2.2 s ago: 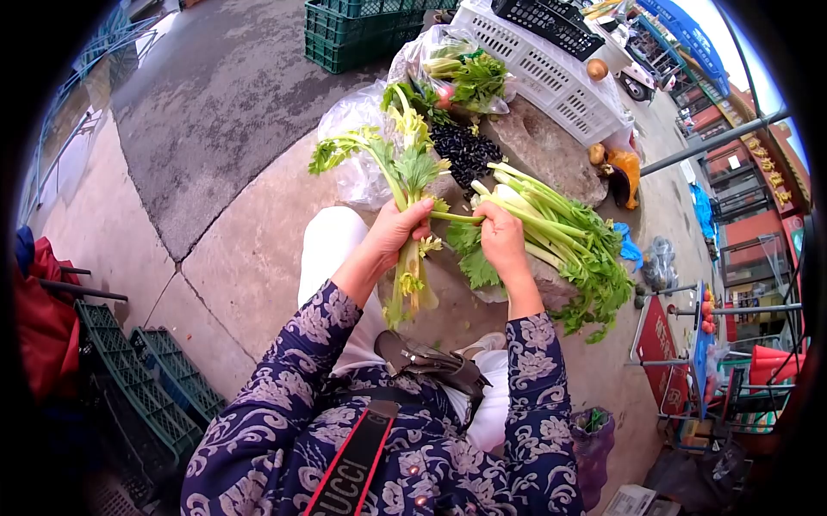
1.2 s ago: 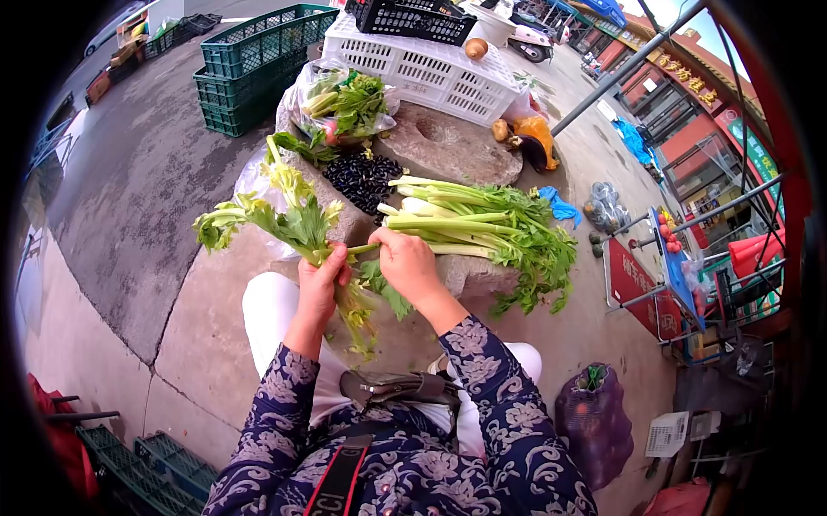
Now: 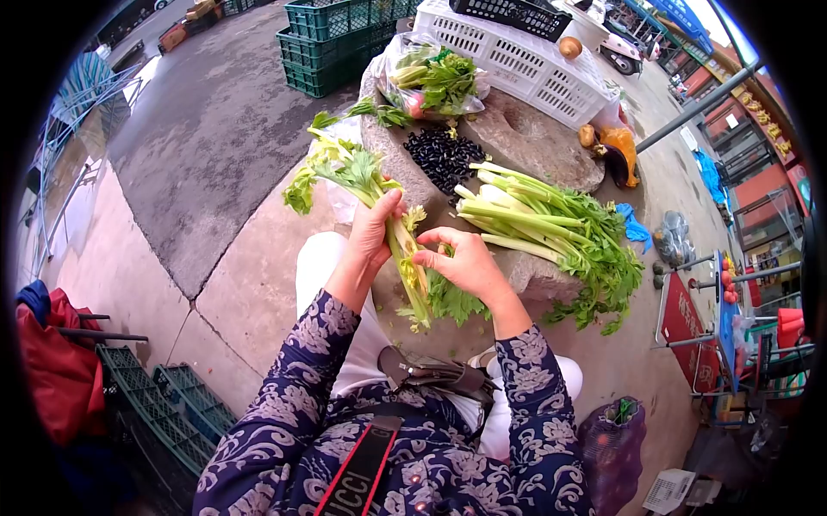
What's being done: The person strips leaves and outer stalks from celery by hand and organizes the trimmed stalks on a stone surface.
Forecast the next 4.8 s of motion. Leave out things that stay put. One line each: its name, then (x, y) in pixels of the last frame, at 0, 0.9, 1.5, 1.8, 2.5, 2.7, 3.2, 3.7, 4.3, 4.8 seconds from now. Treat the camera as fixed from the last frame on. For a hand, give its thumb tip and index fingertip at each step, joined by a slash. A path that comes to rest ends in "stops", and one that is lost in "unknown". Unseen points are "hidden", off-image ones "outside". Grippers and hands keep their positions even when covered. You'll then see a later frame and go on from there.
leafy celery stalk with white base: (382, 206) (371, 204) (401, 216) (400, 222) (400, 241) (416, 238) (412, 246) (405, 238) (408, 230) (397, 229)
handful of celery leaves and trimmings: (455, 294) (494, 306) (492, 301) (528, 284) (557, 260) (563, 266) (550, 319) (563, 285) (568, 288) (572, 291)
left hand: (397, 192)/(389, 179) (380, 190)/(386, 194) (400, 211)/(409, 198) (405, 223)/(424, 229) (413, 235)/(418, 232) (427, 239)/(431, 242) (437, 246)/(430, 243) (427, 240)/(420, 236) (423, 230)/(417, 226) (411, 227)/(404, 226)
right hand: (418, 256)/(425, 242) (478, 271)/(485, 263) (502, 256)/(502, 262) (546, 224)/(538, 233) (571, 199)/(559, 198) (586, 212)/(574, 207) (549, 279)/(544, 278) (555, 256)/(560, 231) (583, 252)/(589, 246) (557, 278)/(565, 274)

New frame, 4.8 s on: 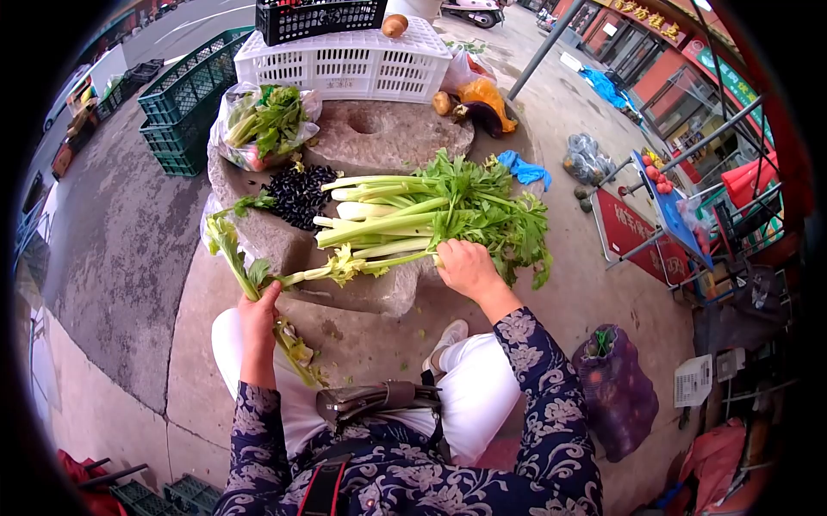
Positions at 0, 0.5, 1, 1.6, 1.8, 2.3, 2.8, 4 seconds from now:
leafy celery stalk with white base: (261, 292) (244, 289) (229, 288) (344, 194) (344, 196) (266, 235) (247, 277) (224, 282)
handful of celery leaves and trimmings: (463, 271) (476, 275) (478, 240) (569, 213) (586, 234) (379, 306) (315, 327) (385, 319)
left hand: (276, 283)/(272, 283) (256, 277)/(253, 278) (244, 275)/(242, 276) (368, 179)/(364, 184) (367, 184)/(360, 190) (255, 202)/(271, 204) (214, 244)/(231, 233) (185, 259)/(191, 251)
right hand: (441, 264)/(447, 257) (464, 240)/(463, 238) (463, 202)/(461, 198) (591, 181)/(584, 179) (601, 204)/(597, 199) (354, 288)/(362, 267) (302, 298)/(304, 294) (396, 285)/(409, 297)

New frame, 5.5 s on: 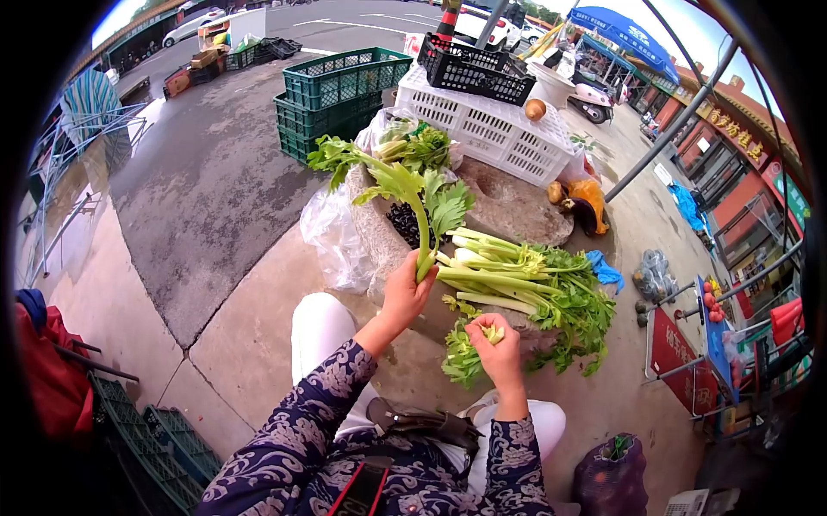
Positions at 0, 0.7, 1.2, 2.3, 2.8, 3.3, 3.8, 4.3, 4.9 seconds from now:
leafy celery stalk with white base: (420, 219) (490, 291) (482, 305) (490, 276) (479, 246) (576, 268) (530, 276) stops
handful of celery leaves and trimmings: (468, 351) (607, 240) (569, 329) (552, 330) (552, 345) (541, 364) (553, 353) (489, 297) (456, 116)
left hand: (435, 268)/(429, 252) (448, 314)/(458, 292) (443, 312)/(444, 301) (433, 286)/(436, 276) (431, 270)/(429, 264) (584, 289)/(582, 260) (558, 375)/(558, 331) (488, 305)/(489, 293) (442, 121)/(446, 103)
right hand: (470, 326)/(475, 326) (556, 260)/(533, 235) (551, 304)/(556, 300) (552, 297)/(556, 292) (579, 326)/(573, 328) (569, 345)/(565, 348) (581, 348)/(567, 348) (497, 294)/(506, 282) (501, 250)/(506, 242)

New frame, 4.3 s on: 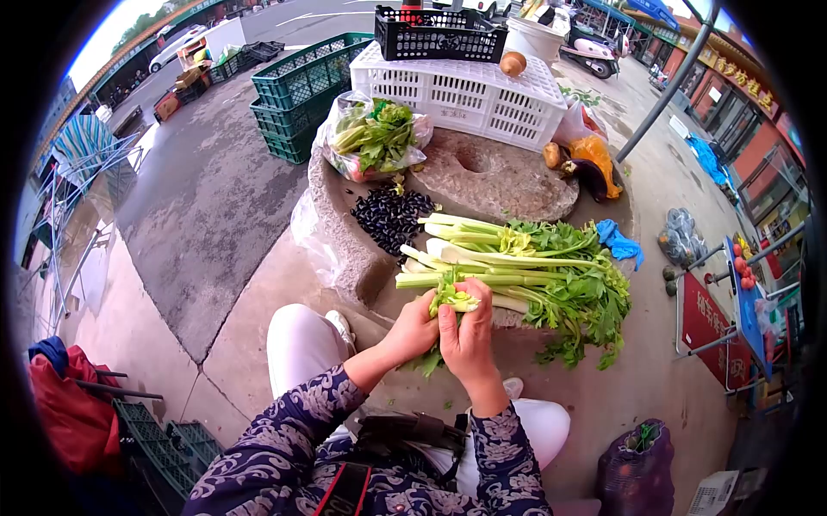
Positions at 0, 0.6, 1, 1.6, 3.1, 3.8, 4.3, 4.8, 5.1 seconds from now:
leafy celery stalk with white base: (504, 261) (504, 261) (504, 261) (516, 270) (528, 277) (533, 283) stops
handful of celery leaves and trimmings: (448, 303) (395, 89) (377, 122) (385, 126) stops
small sprig of celery leaves: hidden hidden hidden hidden hidden hidden hidden (637, 311) (682, 360)
left hand: (451, 312)/(453, 295) (381, 96)/(380, 76) (396, 121)/(377, 106) (478, 258)/(486, 229) (395, 128)/(383, 108) (541, 253)/(541, 240) (530, 224)/(529, 214) (608, 292)/(601, 287) (665, 261)/(653, 260)
right hand: (447, 304)/(459, 286) (472, 237)/(478, 226) (483, 231)/(480, 223) (484, 244)/(489, 238) (491, 261)/(490, 239) (580, 291)/(585, 291) (622, 256)/(625, 255) (645, 311)/(651, 314) (705, 344)/(700, 337)

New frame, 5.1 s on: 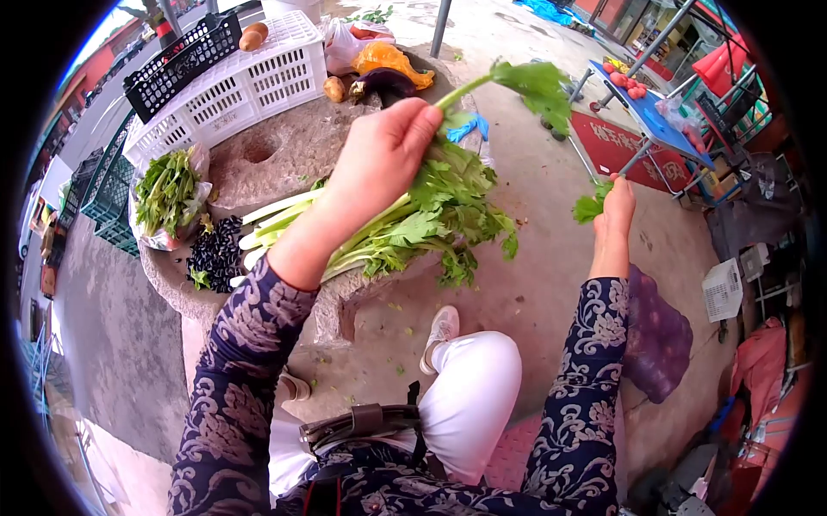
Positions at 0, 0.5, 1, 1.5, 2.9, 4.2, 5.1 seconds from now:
leafy celery stalk with white base: (367, 227) (367, 227) (367, 227) (367, 227) (367, 227) (322, 245) (349, 243)
bundle of trimmed celery stalks: (375, 226) (375, 226) (375, 226) (375, 226) (375, 226) (352, 227) (353, 227)
small sprig of celery leaves: (592, 204) (488, 268) (338, 342) (150, 171) hidden hidden hidden
left hand: (439, 117)/(431, 126) (372, 192)/(358, 158) (333, 324)/(346, 314) (147, 173)/(138, 161) (146, 168)/(146, 136) (360, 307)/(357, 272) (236, 284)/(226, 277)
right hand: (610, 173)/(599, 170) (516, 237)/(507, 234) (347, 315)/(338, 303) (409, 250)/(414, 233) (417, 250)/(429, 237) (296, 185)/(288, 169) (289, 215)/(311, 200)

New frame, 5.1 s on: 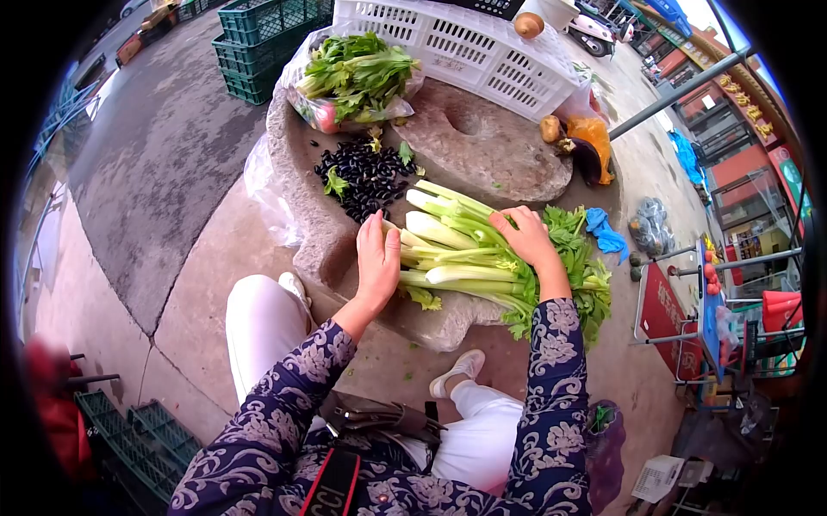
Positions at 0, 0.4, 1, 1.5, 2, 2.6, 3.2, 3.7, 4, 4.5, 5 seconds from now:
leafy celery stalk with white base: (501, 273) (511, 275) (493, 262) (497, 243) (497, 265) (502, 288) hidden hidden hidden hidden hidden
bundle of trimmed celery stalks: (494, 253) (508, 253) (515, 258) stops
left hand: (394, 232)/(378, 213) (457, 238)/(429, 210) (372, 230)/(373, 224) (412, 291)/(414, 286) (409, 272)/(410, 267) (436, 258)/(438, 244) (433, 259)/(438, 237) (428, 249)/(422, 238) (440, 253)/(426, 247) (434, 202)/(438, 223) (438, 256)/(431, 253)
right hand: (490, 219)/(501, 216) (527, 201)/(531, 202) (474, 269)/(472, 241) (473, 245)/(484, 221) (462, 255)/(467, 251) (457, 284)/(461, 277) (451, 246)/(458, 231) (455, 257)/(454, 232) (448, 257)/(451, 248) (479, 231)/(483, 225) (491, 273)/(491, 264)

